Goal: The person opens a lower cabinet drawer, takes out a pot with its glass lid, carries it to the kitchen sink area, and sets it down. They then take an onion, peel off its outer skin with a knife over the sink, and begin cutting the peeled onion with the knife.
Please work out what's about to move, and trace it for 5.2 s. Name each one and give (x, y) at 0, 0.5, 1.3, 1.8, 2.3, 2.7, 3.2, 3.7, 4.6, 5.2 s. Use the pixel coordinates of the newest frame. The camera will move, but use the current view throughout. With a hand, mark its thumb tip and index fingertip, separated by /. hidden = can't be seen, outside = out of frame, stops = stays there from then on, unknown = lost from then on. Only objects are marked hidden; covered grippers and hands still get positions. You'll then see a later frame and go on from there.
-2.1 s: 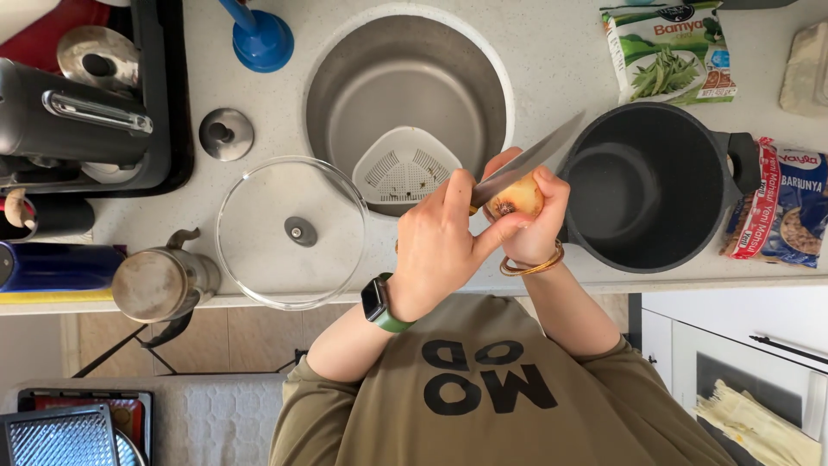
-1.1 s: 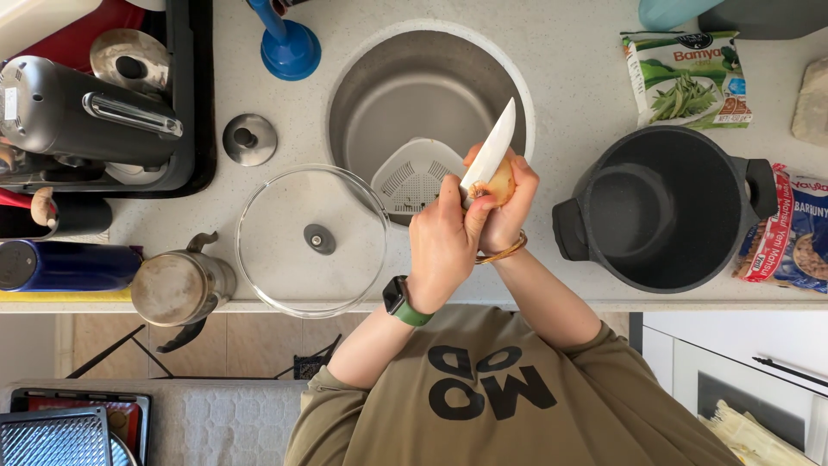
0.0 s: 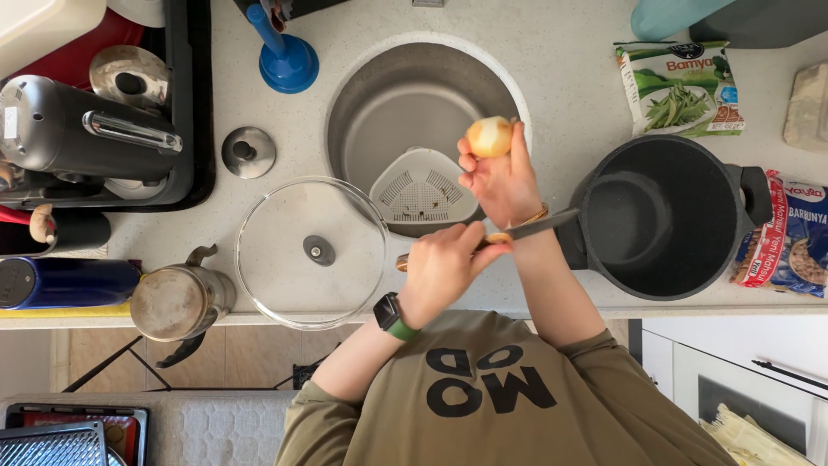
wooden-handled kitchen knife: (511, 233) (429, 173) (416, 160) (429, 160) (409, 146) (384, 138) (382, 132) (411, 140) (395, 131) (388, 127)
onion: (489, 137) (507, 168) (453, 177) (459, 186) (460, 183) (442, 152) (423, 129) (455, 151) (430, 129) (418, 116)
left hand: (507, 251)/(473, 246) (443, 183)/(419, 189) (467, 201)/(449, 152) (468, 219)/(465, 158) (469, 219)/(472, 158) (448, 174)/(445, 130) (416, 131)/(419, 116) (455, 180)/(448, 116) (410, 131)/(427, 117) (403, 122)/(413, 115)
right hand: (521, 119)/(473, 134) (534, 144)/(487, 170) (469, 190)/(474, 164) (471, 207)/(491, 188) (476, 200)/(490, 192) (465, 197)/(470, 191) (448, 189)/(445, 185) (476, 161)/(476, 135) (445, 160)/(484, 103) (445, 178)/(452, 169)

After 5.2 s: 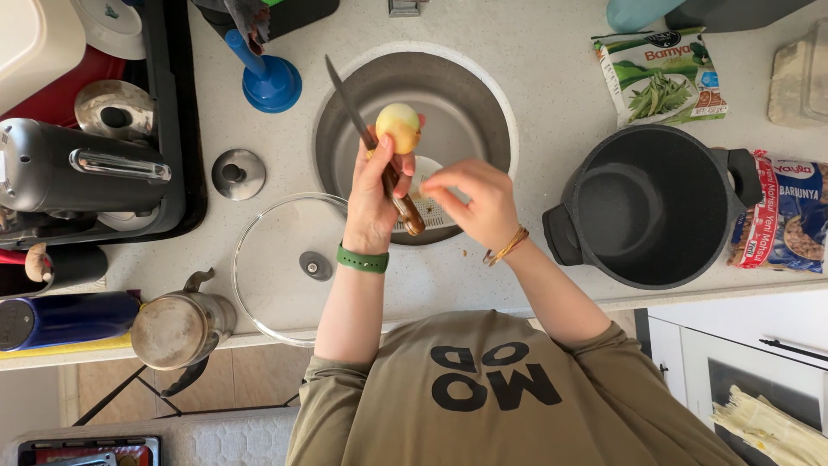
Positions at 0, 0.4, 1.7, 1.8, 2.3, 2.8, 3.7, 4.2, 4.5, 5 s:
wooden-handled kitchen knife: (369, 140) (386, 145) (387, 150) (388, 151) (391, 149) (403, 148) (379, 145) (384, 147) (377, 151) (400, 161)
onion: (397, 127) (417, 140) (433, 150) (436, 150) (442, 155) (454, 162) (416, 148) (417, 145) (413, 145) (433, 154)
left hand: (383, 134)/(392, 126) (408, 158)/(411, 119) (438, 174)/(420, 129) (440, 174)/(423, 131) (448, 176)/(430, 137) (466, 193)/(452, 133) (440, 169)/(407, 131) (440, 166)/(411, 127) (440, 165)/(406, 124) (454, 171)/(426, 138)
right hand: (429, 186)/(435, 177) (445, 160)/(453, 141) (456, 170)/(466, 162) (458, 171)/(468, 163) (466, 170)/(469, 165) (477, 172)/(482, 167) (465, 192)/(470, 181) (441, 169)/(453, 163) (447, 175)/(449, 145) (439, 177)/(482, 163)

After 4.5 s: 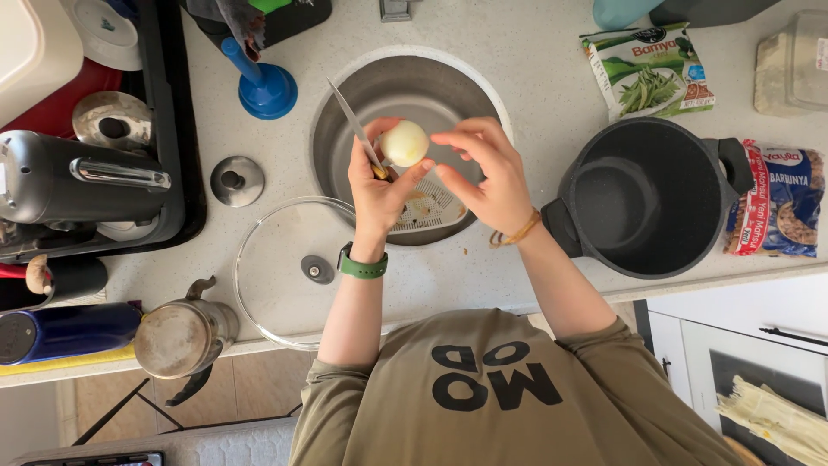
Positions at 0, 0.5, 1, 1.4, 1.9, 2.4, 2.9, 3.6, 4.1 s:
wooden-handled kitchen knife: (369, 150) (392, 158) (386, 157) (364, 149) (377, 149) (379, 152) (378, 147) (378, 157) (389, 142)
onion: (404, 142) (424, 150) (422, 153) (404, 144) (413, 158) (422, 169) (424, 169) (412, 151) (429, 149)
left hand: (431, 161)/(396, 122) (445, 166)/(416, 135) (443, 170)/(413, 133) (433, 165)/(392, 127) (405, 148)/(407, 136) (416, 156)/(422, 141) (425, 155)/(427, 147) (392, 131)/(405, 142) (426, 161)/(420, 119)
right hand: (438, 171)/(439, 141) (431, 172)/(472, 156) (443, 165)/(449, 155) (466, 149)/(468, 146) (417, 185)/(422, 145) (418, 201)/(449, 161) (413, 203)/(443, 171) (413, 170)/(436, 164) (449, 167)/(451, 148)

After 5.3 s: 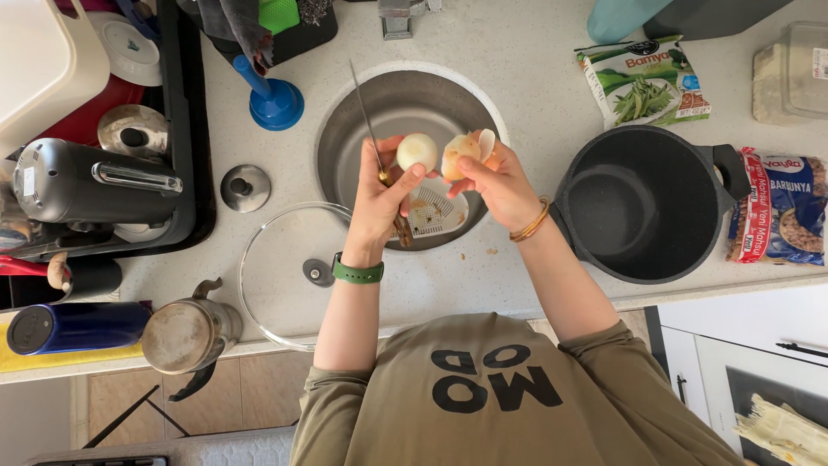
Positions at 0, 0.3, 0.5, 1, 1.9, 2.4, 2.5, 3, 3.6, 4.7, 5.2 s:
wooden-handled kitchen knife: (376, 153) (367, 161) (367, 159) (379, 159) (423, 156) (430, 153) (438, 159) (495, 202) (500, 207) (490, 186) (491, 198)
onion: (417, 153) (397, 155) (393, 155) (419, 169) (487, 163) (504, 176) (504, 176) (509, 218) (512, 224) (500, 201) (512, 181)
large piece of onion skin: (466, 154) (458, 158) (438, 186) hidden hidden hidden hidden hidden hidden hidden hidden
left hand: (417, 166)/(404, 141) (381, 151)/(396, 143) (364, 146)/(408, 154) (425, 165)/(406, 155) (422, 169)/(406, 160) (444, 167)/(431, 174) (460, 179)/(437, 181) (500, 239)/(461, 215) (503, 248)/(460, 220) (492, 221)/(457, 203) (504, 212)/(470, 202)
right hand: (465, 157)/(456, 149) (440, 176)/(455, 154) (427, 208)/(439, 179) (448, 155)/(433, 145) (467, 174)/(480, 148) (527, 163)/(479, 172) (517, 165)/(475, 154) (499, 238)/(491, 200) (498, 251)/(499, 201) (482, 215)/(484, 184) (502, 192)/(500, 165)

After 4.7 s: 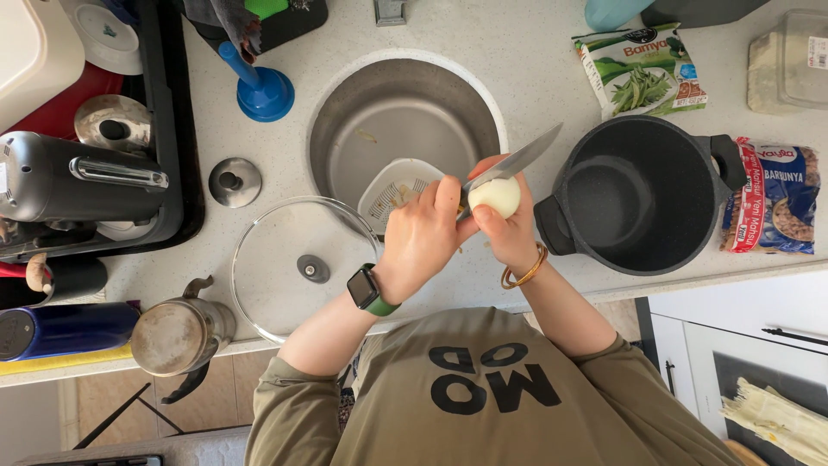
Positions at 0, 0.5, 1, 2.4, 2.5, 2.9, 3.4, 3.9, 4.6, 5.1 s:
wooden-handled kitchen knife: (485, 179) (486, 192) (481, 158) (495, 171) (492, 179) (495, 187) (474, 155) (517, 192) (514, 175) (490, 183)
onion: (495, 194) (508, 174) (511, 171) (506, 186) (504, 186) (507, 178) (530, 169) (533, 201) (521, 191) (511, 172)
left hand: (487, 215)/(452, 197) (500, 206)/(465, 196) (495, 193)/(456, 174) (501, 215)/(458, 191) (501, 214)/(462, 190) (506, 211)/(470, 192) (506, 197)/(442, 176) (518, 221)/(464, 195) (513, 213)/(466, 191) (508, 201)/(467, 182)
right hand: (477, 209)/(479, 177) (498, 186)/(495, 157) (492, 194)/(522, 144) (511, 205)/(495, 165) (506, 200)/(488, 168) (522, 192)/(501, 151) (543, 188)/(525, 140) (571, 219)/(528, 172) (559, 205)/(517, 162) (547, 172)/(513, 144)

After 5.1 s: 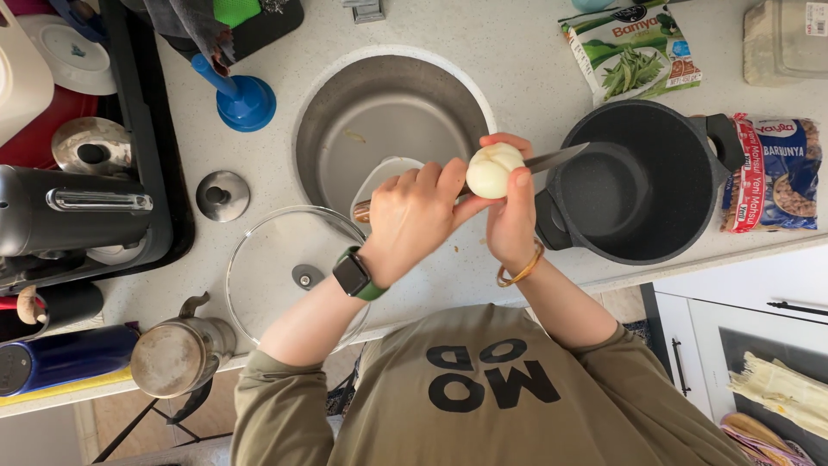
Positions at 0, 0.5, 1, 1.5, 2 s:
wooden-handled kitchen knife: (474, 184) (486, 177) (514, 206) (516, 223) (518, 214)
onion: (494, 171) (519, 192) (527, 216) (530, 227) (530, 229)
left hand: (493, 201)/(450, 184) (500, 209)/(446, 185) (506, 230)/(456, 207) (508, 233)/(461, 214) (515, 235)/(464, 212)
right hand: (530, 170)/(496, 140) (513, 222)/(515, 144) (568, 244)/(527, 186) (556, 257)/(537, 202) (570, 250)/(528, 196)

